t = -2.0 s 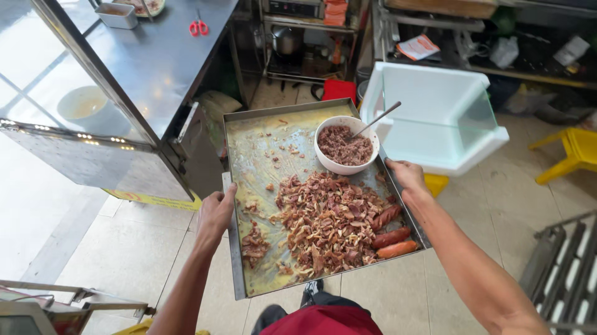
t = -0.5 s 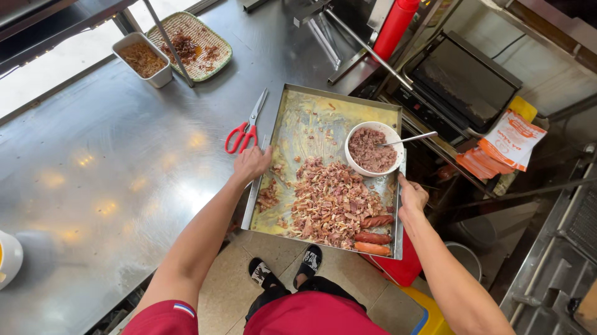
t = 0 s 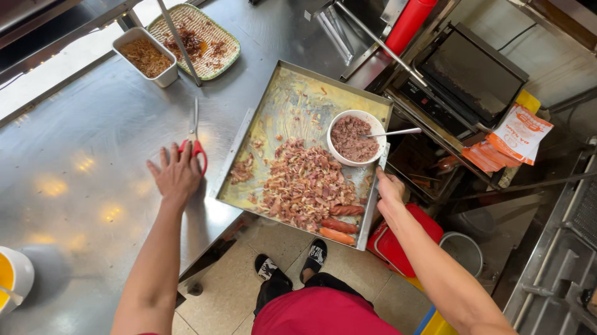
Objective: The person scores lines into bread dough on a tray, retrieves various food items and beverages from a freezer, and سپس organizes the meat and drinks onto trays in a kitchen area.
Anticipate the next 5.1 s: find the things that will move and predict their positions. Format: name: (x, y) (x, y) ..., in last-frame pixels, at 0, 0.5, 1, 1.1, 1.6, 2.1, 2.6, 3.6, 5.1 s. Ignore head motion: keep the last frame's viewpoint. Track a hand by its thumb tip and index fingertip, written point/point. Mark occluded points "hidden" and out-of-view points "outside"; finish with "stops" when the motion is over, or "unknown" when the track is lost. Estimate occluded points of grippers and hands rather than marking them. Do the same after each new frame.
large square metal tray of chopped meat and sausages: (304, 154) (260, 123) (274, 122) stops
white bowl of minced meat with spoon: (356, 138) (313, 115) (315, 114) (315, 114) (315, 114) (315, 114) (315, 114) (297, 92) (183, 226)
red-handled scissors: (193, 138) (155, 155) (152, 170) stops
long metal rod: (381, 44) (381, 44) (381, 44) (376, 26) (385, 47) (398, 91) (363, 64) (342, 57) (342, 57)
left hand: (196, 156)/(188, 139) (176, 178)/(162, 160) (247, 121)/(239, 111) (271, 106)/(263, 97) (282, 115)/(274, 109) (295, 152)/(290, 145) (297, 153)/(296, 150) (275, 115)/(267, 117) (257, 194)/(263, 193)
right hand: (379, 167)/(377, 175) (329, 149)/(326, 158) (387, 87)/(388, 86) (389, 74)/(394, 70) (384, 79)/(385, 82) (396, 116)/(391, 124) (379, 102)/(379, 91) (321, 96)/(308, 95) (311, 98)/(311, 95)

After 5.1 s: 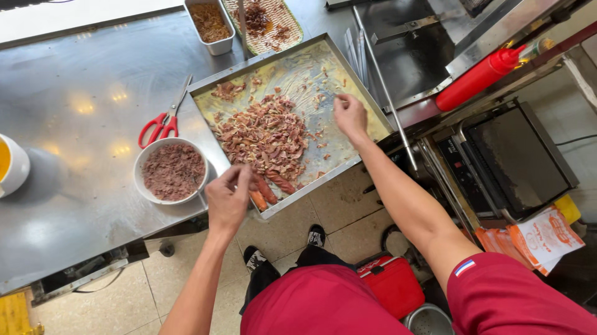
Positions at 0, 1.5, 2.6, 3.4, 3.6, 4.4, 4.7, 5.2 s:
large square metal tray of chopped meat and sausages: (289, 124) (287, 150) outside hidden hidden hidden hidden hidden
left hand: (242, 169)/(249, 171) (197, 207)/(235, 230) outside unknown
right hand: (336, 101)/(337, 98) (329, 186)/(321, 180) outside unknown

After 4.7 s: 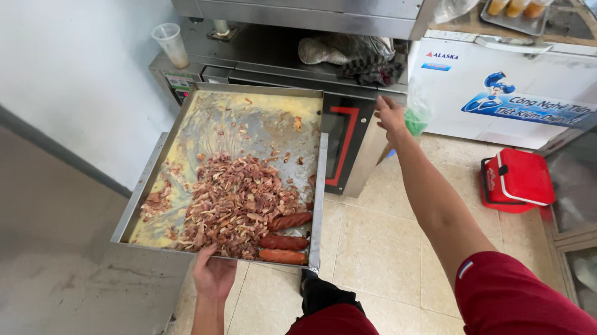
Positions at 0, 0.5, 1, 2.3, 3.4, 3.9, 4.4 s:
large square metal tray of chopped meat and sausages: (233, 175) (235, 148) (256, 132) (267, 95) (258, 111) stops
grey quilted oven mitt: (340, 49) (323, 61) (351, 52) (353, 84) (342, 95) (344, 105) (344, 105)
left hand: (213, 246)/(220, 228) (223, 193)/(227, 183) (241, 166)/(245, 159) (257, 112)/(266, 122) (255, 124)/(265, 137) (278, 159)/(288, 170) (373, 235)/(395, 244)
right hand: (376, 99)/(376, 100) (353, 70)/(367, 61) (357, 58)/(358, 61) (311, 109)/(311, 110) (350, 100)/(357, 98) (341, 130)/(352, 121) (374, 249)/(377, 226)

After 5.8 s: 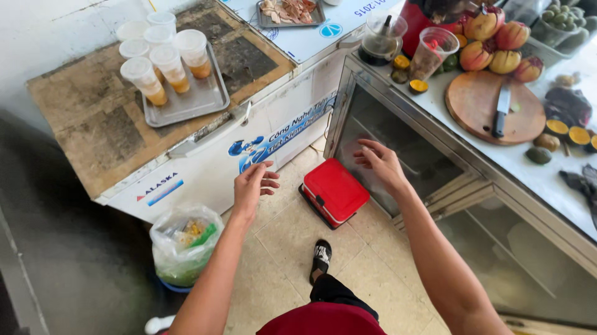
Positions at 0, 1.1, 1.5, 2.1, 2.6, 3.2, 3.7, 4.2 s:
small perforated steel tray of sliced meat: (290, 11) (290, 11) (312, 48) (298, 39) (322, 49) (356, 107) (408, 171) outside
white bowl of dark sauce with long spoon: hidden outside outside outside outside (374, 20) (492, 140) outside
left hand: (261, 166)/(271, 165) (278, 84)/(283, 88) (285, 88)/(285, 93) (277, 89)/(274, 84) (296, 97)/(292, 91) (311, 130)/(315, 123) (350, 166)/(362, 161) (440, 272)/(454, 271)
right hand: (364, 150)/(358, 142) (351, 63)/(351, 66) (369, 45)/(370, 50) (348, 27)/(354, 21) (362, 23)/(364, 19) (395, 82)/(398, 74) (478, 200)/(491, 191) outside

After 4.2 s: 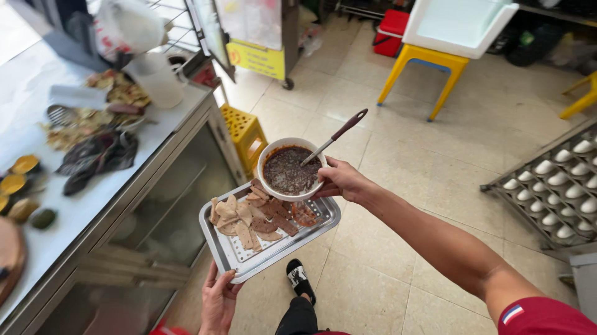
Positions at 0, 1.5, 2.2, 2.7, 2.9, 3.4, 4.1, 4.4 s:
small perforated steel tray of sliced meat: (269, 223) outside outside outside outside outside outside outside
white bowl of dark sauce with long spoon: (292, 169) outside outside outside outside stops
left hand: (229, 274)/(223, 256) (315, 12)/(305, 13) outside/(304, 3) outside/(308, 8) (319, 0)/(307, 8) outside outside outside
right hand: (320, 178)/(310, 161) outside outside outside outside outside outside outside

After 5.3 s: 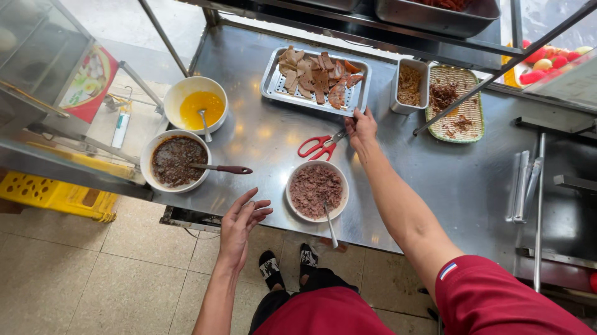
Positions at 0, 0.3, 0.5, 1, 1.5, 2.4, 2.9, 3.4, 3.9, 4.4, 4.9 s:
small perforated steel tray of sliced meat: (316, 81) (334, 80) (334, 83) (333, 82) (333, 82) (333, 82) (333, 82) (333, 82) hidden hidden hidden
green-rimmed woven basket: (454, 103) (454, 103) (454, 103) (454, 103) (445, 112) (446, 115) (428, 117) hidden hidden hidden hidden
left hand: (252, 203)/(257, 189) (253, 199)/(256, 185) (255, 200)/(260, 187) (257, 201)/(262, 188) (265, 194)/(271, 180) (294, 172)/(307, 166) (194, 186)/(223, 186) outside outside outside outside
right hand: (356, 108)/(358, 102) (372, 111)/(374, 106) (374, 113)/(375, 110) (380, 114)/(382, 113) (423, 142)/(417, 143) (437, 142)/(422, 151) (266, 125)/(264, 132) outside outside outside outside

